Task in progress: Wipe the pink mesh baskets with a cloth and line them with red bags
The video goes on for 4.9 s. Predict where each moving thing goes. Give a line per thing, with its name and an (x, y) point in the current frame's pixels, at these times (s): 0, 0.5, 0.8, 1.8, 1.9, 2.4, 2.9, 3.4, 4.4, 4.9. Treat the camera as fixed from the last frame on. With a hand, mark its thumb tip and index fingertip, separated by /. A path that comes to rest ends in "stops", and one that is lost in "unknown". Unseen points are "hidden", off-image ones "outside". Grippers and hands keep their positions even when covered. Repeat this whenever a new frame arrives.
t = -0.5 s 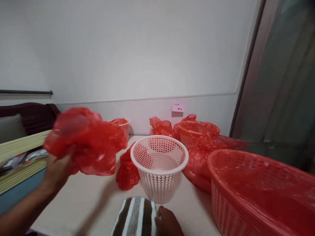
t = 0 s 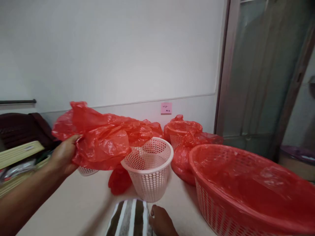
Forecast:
red plastic bag: hidden (143, 154) (141, 154) (133, 160) (133, 158) (136, 154) (136, 153) (135, 156) (117, 188) (114, 202)
pale pink mesh basket: (149, 169) (149, 169) (149, 169) (149, 169) (149, 169) (149, 169) (147, 171) (145, 171) (120, 198) (112, 209)
brown, grey and white striped cloth: (130, 219) (130, 219) (130, 219) (130, 219) (130, 219) (130, 219) (130, 219) (123, 233) (104, 228) (93, 226)
right hand: (154, 218)/(151, 216) (155, 215)/(153, 212) (156, 213)/(154, 210) (146, 169)/(145, 155) (153, 159)/(153, 150) (157, 158)/(156, 158) (155, 164)/(153, 164) (156, 164)/(154, 163) (145, 192)/(138, 182) (147, 217)/(138, 211)

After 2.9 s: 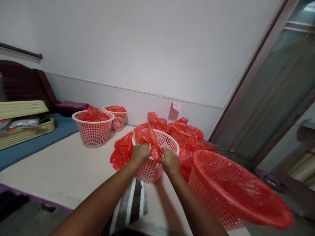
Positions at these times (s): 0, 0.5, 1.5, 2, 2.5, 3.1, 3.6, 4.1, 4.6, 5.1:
red plastic bag: (148, 140) (145, 143) (133, 164) (131, 174) (129, 176) (148, 174) (140, 185) (135, 205) (136, 209) (139, 199)
pale pink mesh basket: (154, 157) (153, 158) (146, 173) (144, 178) (155, 179) (153, 182) stops
brown, grey and white striped cloth: (131, 205) (123, 199) (112, 192) (104, 188) (104, 211) stops
left hand: (151, 146)/(147, 145) (129, 232)/(138, 201) unknown
right hand: (164, 153)/(161, 154) (164, 154)/(162, 153) (161, 173)/(155, 164) (162, 191)/(154, 185) (161, 195)/(155, 190) (183, 161)/(186, 167) (182, 163)/(184, 167) (186, 177)/(188, 181) (186, 181)/(189, 183) (184, 176)/(187, 177)

